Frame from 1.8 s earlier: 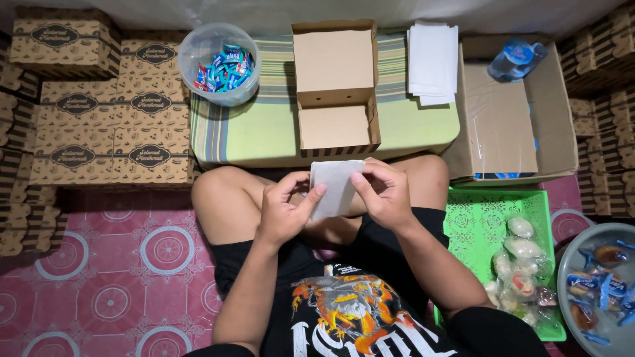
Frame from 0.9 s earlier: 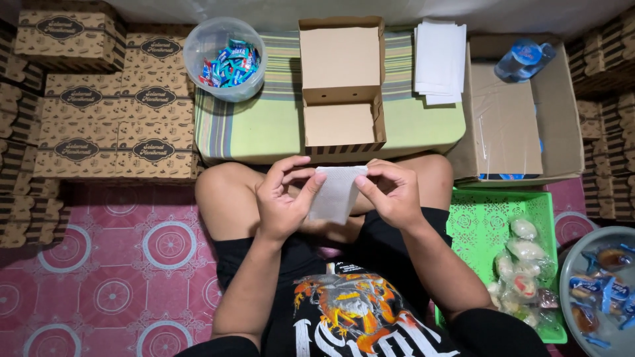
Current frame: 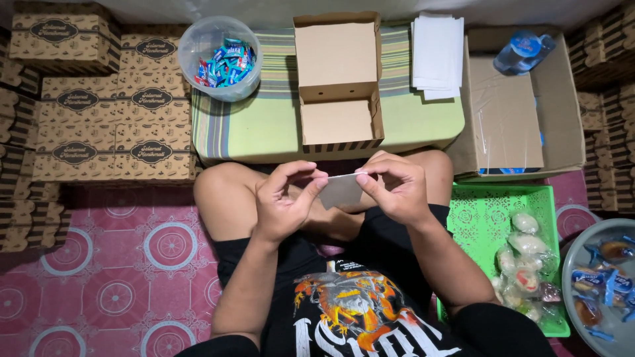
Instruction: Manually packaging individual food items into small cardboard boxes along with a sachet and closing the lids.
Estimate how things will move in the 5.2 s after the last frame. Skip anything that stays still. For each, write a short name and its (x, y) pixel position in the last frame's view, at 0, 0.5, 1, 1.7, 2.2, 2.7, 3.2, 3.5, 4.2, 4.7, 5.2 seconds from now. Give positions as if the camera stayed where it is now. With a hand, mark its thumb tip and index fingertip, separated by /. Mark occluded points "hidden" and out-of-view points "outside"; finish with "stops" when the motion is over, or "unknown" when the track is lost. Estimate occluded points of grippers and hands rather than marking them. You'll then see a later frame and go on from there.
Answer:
white paper napkin: (342, 190) (344, 193) (343, 197) (339, 191) (329, 179) (335, 185) (336, 158) (333, 155) (344, 183) (340, 179) (339, 177)
left hand: (328, 181)/(314, 163) (331, 193)/(322, 162) (342, 186)/(344, 161) (334, 173)/(334, 154) (316, 158)/(309, 140) (304, 156)/(278, 118) (331, 176)/(319, 155) (326, 172)/(311, 151) (312, 178)/(296, 159) (348, 199)/(338, 190) (349, 192)/(339, 188)
right hand: (358, 178)/(361, 176) (357, 180)/(357, 181) (348, 187)/(347, 185) (353, 190)/(359, 192) (361, 193)/(362, 183) (357, 177)/(354, 179) (357, 161)/(360, 143) (363, 165)/(368, 145) (362, 177)/(361, 177) (360, 173)/(359, 174) (360, 170)/(355, 174)

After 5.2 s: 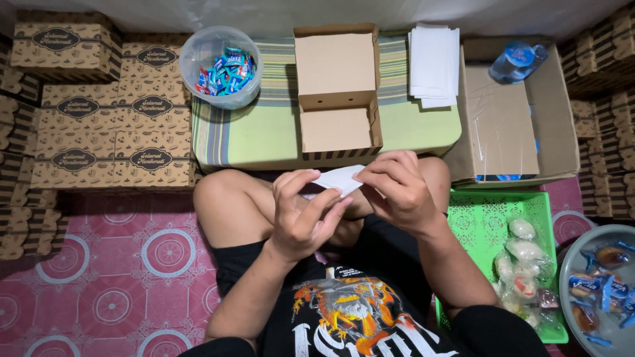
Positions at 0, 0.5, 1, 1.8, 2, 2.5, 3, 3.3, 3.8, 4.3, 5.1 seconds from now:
white paper napkin: (339, 180) (347, 187) (346, 193) (346, 190) (347, 193) (335, 182) (348, 191) (350, 195) (350, 195) (352, 202) (348, 195)
left hand: (349, 195)/(339, 191) (352, 197)/(345, 205) (348, 197)/(342, 196) (345, 196)/(339, 188) (343, 196)/(329, 181) (316, 174)/(301, 152) (333, 188)/(311, 156) (333, 184)/(316, 161) (336, 183)/(318, 161) (336, 189)/(316, 159) (337, 180)/(320, 160)
right hand: (359, 174)/(355, 178) (358, 180)/(353, 185) (358, 192)/(355, 193) (359, 191)/(355, 189) (357, 191)/(354, 192) (377, 191)/(374, 178) (361, 182)/(363, 184) (365, 177)/(368, 178) (369, 176)/(371, 176) (375, 172)/(376, 176) (367, 178)/(373, 177)

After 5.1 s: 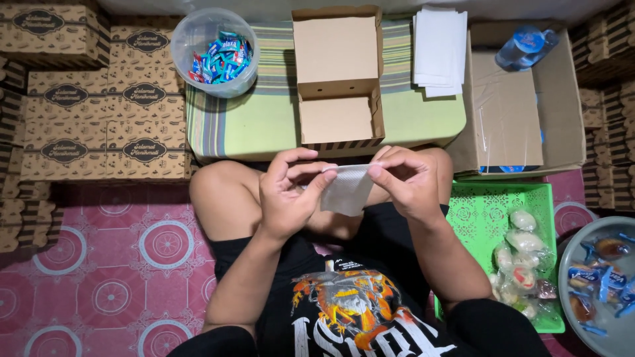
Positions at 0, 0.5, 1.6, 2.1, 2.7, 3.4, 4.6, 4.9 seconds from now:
white paper napkin: (347, 188) (346, 192) (336, 181) (324, 176) (358, 197) (362, 191) (347, 135) (341, 97)
left hand: (336, 173)/(318, 153) (333, 177)/(316, 156) (325, 168)/(310, 147) (311, 159)/(294, 142) (339, 190)/(331, 162) (352, 189)/(344, 156) (307, 143)/(312, 114) (303, 116)/(304, 87)
right hand: (367, 170)/(373, 170) (367, 180)/(372, 180) (358, 186)/(361, 187) (350, 203)/(349, 199) (372, 175)/(374, 167) (361, 185)/(361, 175) (390, 112)/(392, 109) (378, 105)/(381, 94)

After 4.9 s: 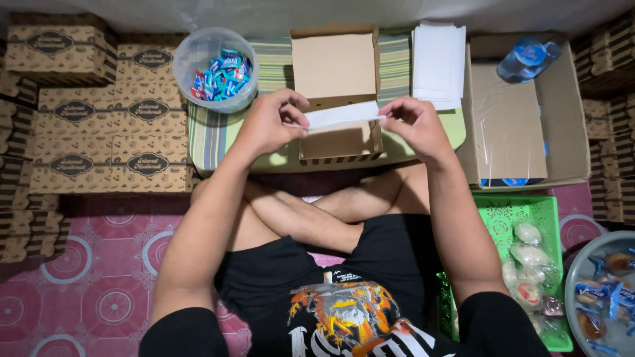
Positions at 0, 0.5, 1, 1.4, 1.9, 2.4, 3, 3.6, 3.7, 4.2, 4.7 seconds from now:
white paper napkin: (342, 117) (332, 129) (339, 120) (333, 120) (349, 116) (355, 120) (339, 125) (354, 123) (359, 124) (347, 124) (338, 126)
left hand: (305, 135)/(306, 107) (308, 127)/(312, 98) (305, 104)/(309, 69) (316, 100)/(316, 77) (331, 93)/(342, 81) (358, 97)/(363, 69) (320, 88)/(338, 62) (355, 88)/(365, 64) (363, 94)/(376, 65) (337, 104)/(362, 57) (332, 81)/(346, 59)
right hand: (378, 125)/(381, 114) (364, 125)/(377, 80) (380, 85)/(381, 67) (357, 108)/(359, 95) (311, 158)/(333, 146) (313, 159)/(333, 140) (314, 162)/(337, 150) (313, 162)/(335, 144) (313, 163)/(336, 146) (313, 164)/(336, 150) (308, 161)/(332, 143)

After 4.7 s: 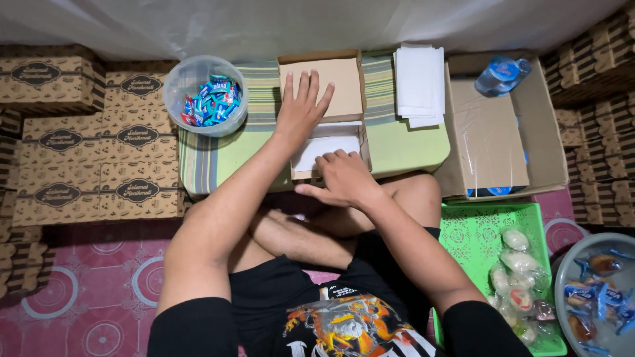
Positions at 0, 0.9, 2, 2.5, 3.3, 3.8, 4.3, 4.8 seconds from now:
sealed plastic water cup: (497, 76) (497, 76) (497, 76) (497, 76) (497, 76) (500, 73) (497, 77) (322, 160)
open small cardboard snack box: (324, 119) (325, 120) (333, 131) (326, 128) stops
left hand: (318, 103)/(331, 83) (304, 121)/(328, 86) (305, 195)/(306, 193) (308, 192)/(302, 182) (312, 193)/(289, 178) (308, 197)/(284, 178) (314, 197)/(288, 178) (303, 193)/(293, 179)
right hand: (298, 186)/(321, 165) (294, 197)/(326, 165) (316, 216)/(327, 177) (304, 216)/(320, 177) (478, 121)/(497, 106) (486, 80)/(507, 75) (501, 71)/(532, 70) (315, 159)/(329, 132)

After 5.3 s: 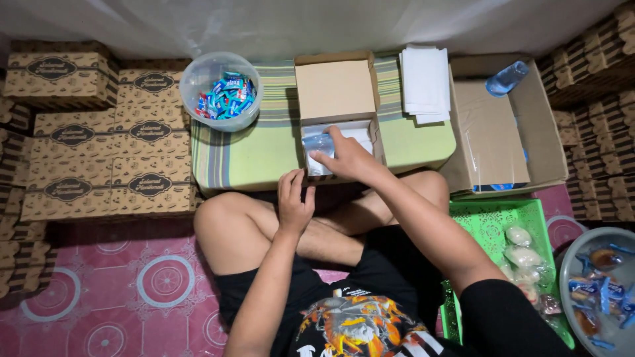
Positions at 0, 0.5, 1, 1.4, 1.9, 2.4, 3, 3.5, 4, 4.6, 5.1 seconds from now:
thin wrapped straw: hidden hidden (484, 142) (497, 131) (419, 172) (363, 188) (349, 186) hidden hidden hidden hidden
left hand: (314, 184)/(306, 171) (316, 189)/(303, 174) (314, 188)/(303, 173) (316, 188)/(305, 174) (360, 212)/(346, 192) (333, 198)/(335, 199) (322, 193)/(322, 190) (311, 198)/(302, 187) (323, 218)/(311, 210) (321, 228)/(306, 216) (323, 227)/(308, 216)
right hand: (314, 152)/(327, 135) (482, 124)/(483, 116) (482, 157)/(487, 152) (493, 141)/(492, 137) (417, 175)/(411, 174) (370, 189)/(371, 179) (386, 177)/(385, 171) (360, 136)/(355, 132) (452, 161)/(454, 153) (612, 318)/(626, 320) (593, 325)/(620, 338)

